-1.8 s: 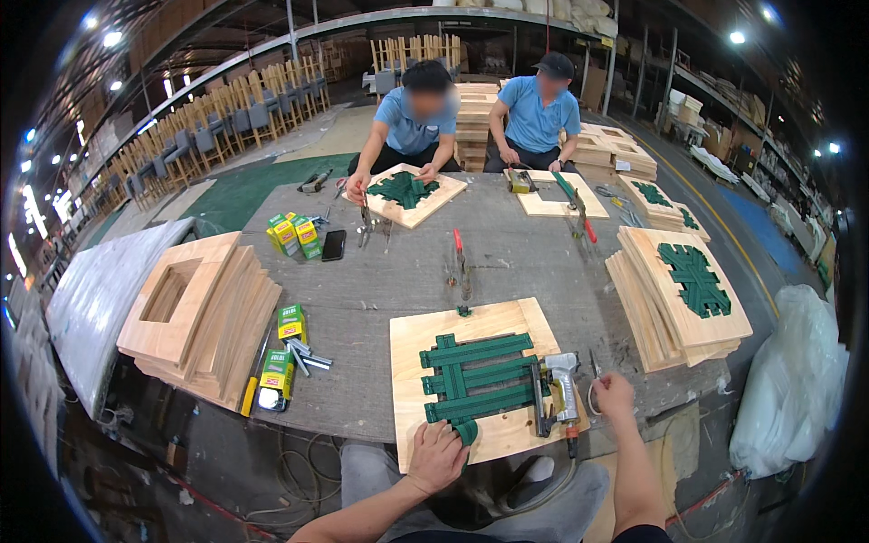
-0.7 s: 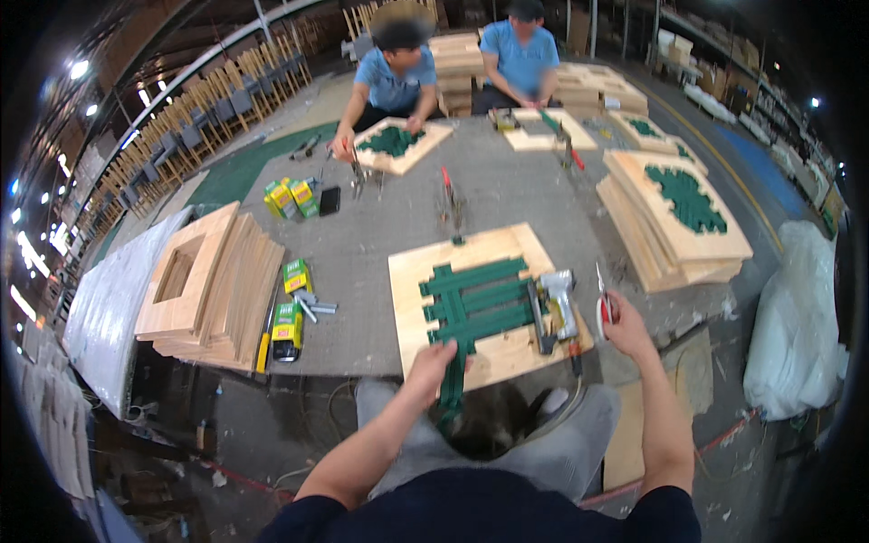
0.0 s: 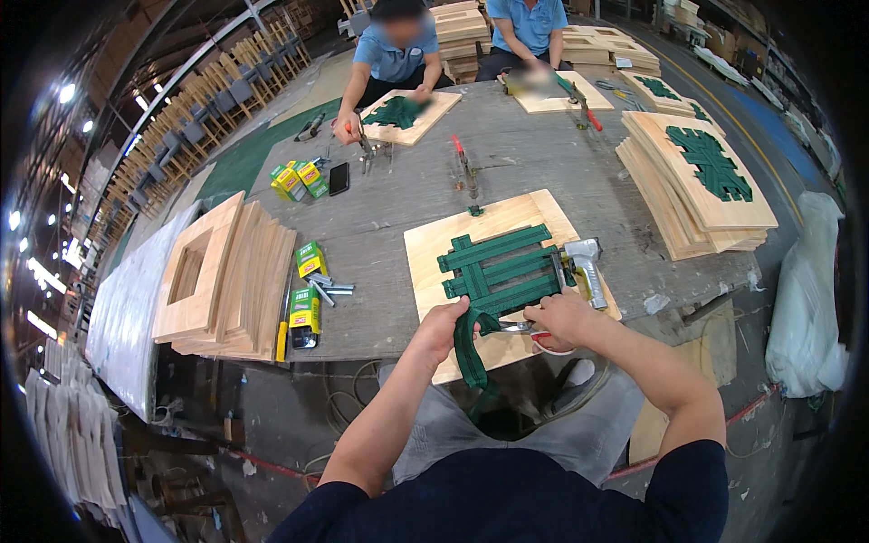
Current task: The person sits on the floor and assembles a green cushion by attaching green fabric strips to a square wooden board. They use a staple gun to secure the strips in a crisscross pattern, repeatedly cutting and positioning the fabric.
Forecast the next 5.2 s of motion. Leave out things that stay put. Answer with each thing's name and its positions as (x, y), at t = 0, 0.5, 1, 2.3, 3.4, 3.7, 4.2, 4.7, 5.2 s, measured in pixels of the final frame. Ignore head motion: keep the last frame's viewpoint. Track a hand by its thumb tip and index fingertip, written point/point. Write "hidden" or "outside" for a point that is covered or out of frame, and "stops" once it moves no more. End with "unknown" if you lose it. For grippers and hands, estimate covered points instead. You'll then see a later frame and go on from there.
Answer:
red-handled scissors: (532, 333) (521, 334) (602, 284) hidden (650, 283) stops
pneumatic staple gun: (582, 271) (582, 271) (582, 271) (613, 270) stops
long green fabric strip: (467, 350) (469, 348) (479, 408) (485, 417) (522, 343) (547, 332) (541, 333) (529, 304) (529, 291)
left hand: (464, 295)/(476, 310) (472, 298)/(482, 314) (478, 385)/(486, 396) (477, 391)/(483, 386) (512, 296)/(490, 255) (534, 281)/(526, 259) (530, 294)/(525, 286) (536, 293)/(529, 292) (531, 277)/(530, 278)
right hand: (538, 343)/(536, 318) (528, 341)/(517, 318) (593, 291)/(607, 271) (617, 271)/(630, 266) (529, 399)/(526, 396) (550, 368)/(548, 371) (561, 360)/(568, 349) (529, 304)/(522, 304) (541, 275)/(532, 278)

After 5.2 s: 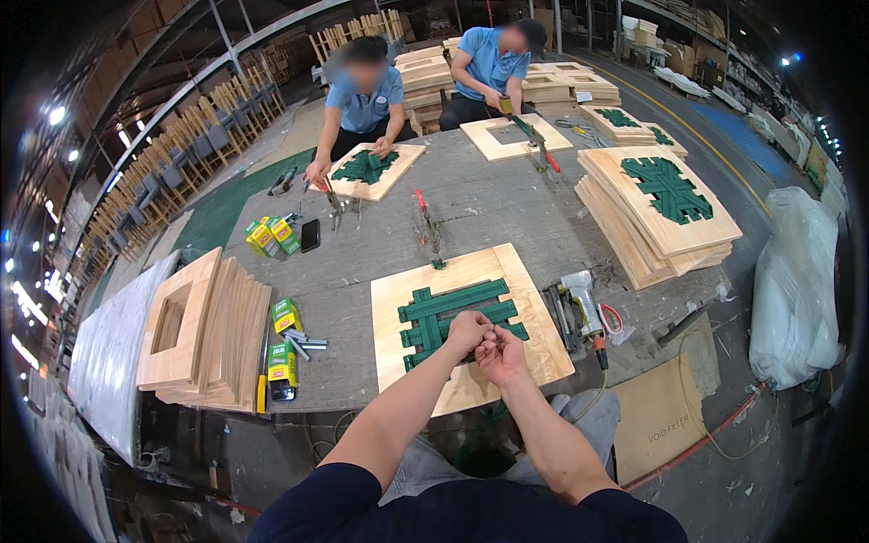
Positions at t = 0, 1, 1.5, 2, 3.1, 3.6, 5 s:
long green fabric strip: (489, 339) (488, 327) (494, 376) (479, 328) (497, 351) stops
left hand: (490, 326)/(489, 326) (473, 300)/(469, 294) (481, 286)/(476, 284) (461, 277)/(467, 267) (469, 280)/(468, 276) (466, 286)/(464, 280) (469, 289)/(468, 287)
right hand: (498, 323)/(490, 327) (485, 316)/(474, 317) (504, 284)/(487, 287) (462, 354)/(458, 351) (490, 284)/(490, 278) (478, 287)/(476, 281) (475, 283)/(476, 279)

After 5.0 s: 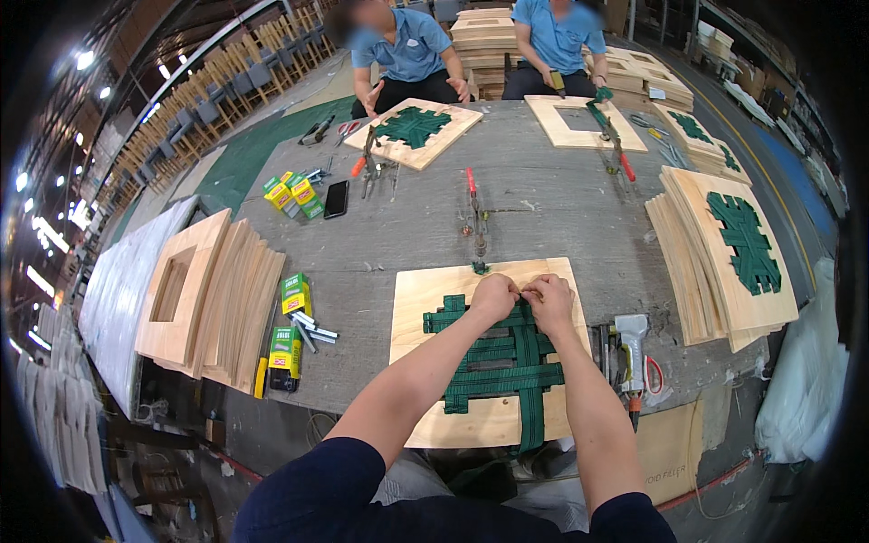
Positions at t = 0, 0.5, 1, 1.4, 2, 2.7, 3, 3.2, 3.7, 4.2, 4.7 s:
pneumatic staple gun: (625, 354) (625, 354) (625, 354) (625, 354) (625, 354) (634, 355) (605, 353) (562, 325) (543, 313) (536, 316) (526, 314)
left hand: (516, 297)/(514, 294) (519, 323)/(517, 298) (522, 323)/(520, 297) (521, 323)/(517, 296) (518, 319)/(514, 295) (527, 316)/(524, 290) (521, 317)/(516, 291) (524, 317)/(518, 291) (525, 319)/(519, 294) (525, 321)/(518, 295) (517, 322)/(516, 303)
right hand: (524, 293)/(526, 287) (522, 293)/(524, 290) (526, 287)/(529, 284) (525, 289)/(528, 285) (601, 285)/(603, 284) (634, 345)/(643, 339) (606, 308)/(618, 314) (553, 294)/(563, 295) (529, 287)/(538, 288) (527, 288)/(532, 293) (517, 286)/(524, 292)

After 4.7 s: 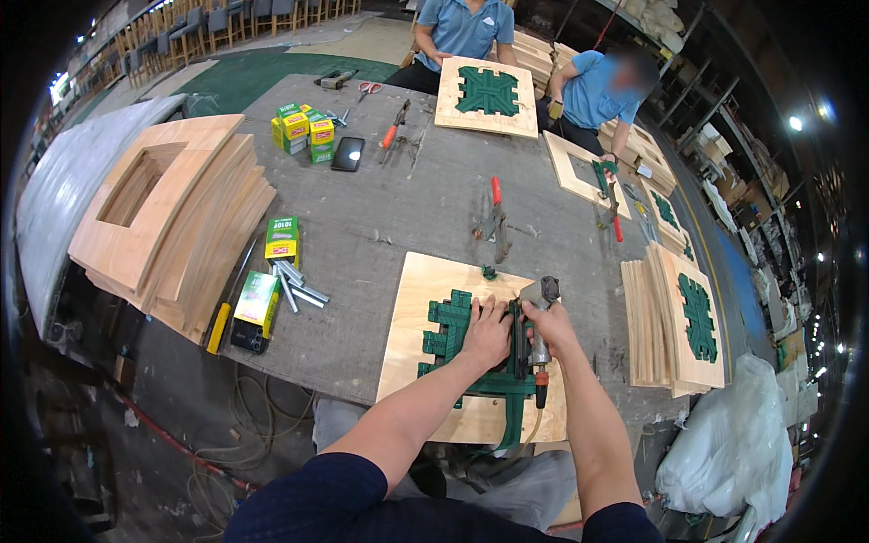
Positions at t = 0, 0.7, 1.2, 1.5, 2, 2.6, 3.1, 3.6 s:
pneumatic staple gun: (534, 329) (539, 334) (557, 344) (592, 385) (592, 391) (601, 391) stops
wooden board with finished green webbing: (487, 94) (487, 94) (487, 94) (487, 94) (487, 94) (720, 320) (707, 307) (722, 335)
left hand: (508, 333)/(510, 315) (508, 331)/(508, 317) (499, 326)/(501, 314) (503, 325)/(505, 314) (468, 463)/(472, 458) (446, 463)/(445, 456) (428, 443)/(422, 445) (467, 459)/(455, 434)
right hand: (524, 301)/(526, 308) (525, 308)/(529, 313) (546, 311)/(546, 318) (589, 351)/(583, 360) (588, 367)/(590, 383) (707, 348)/(706, 346) (702, 328)/(702, 329) (725, 347)/(725, 349)

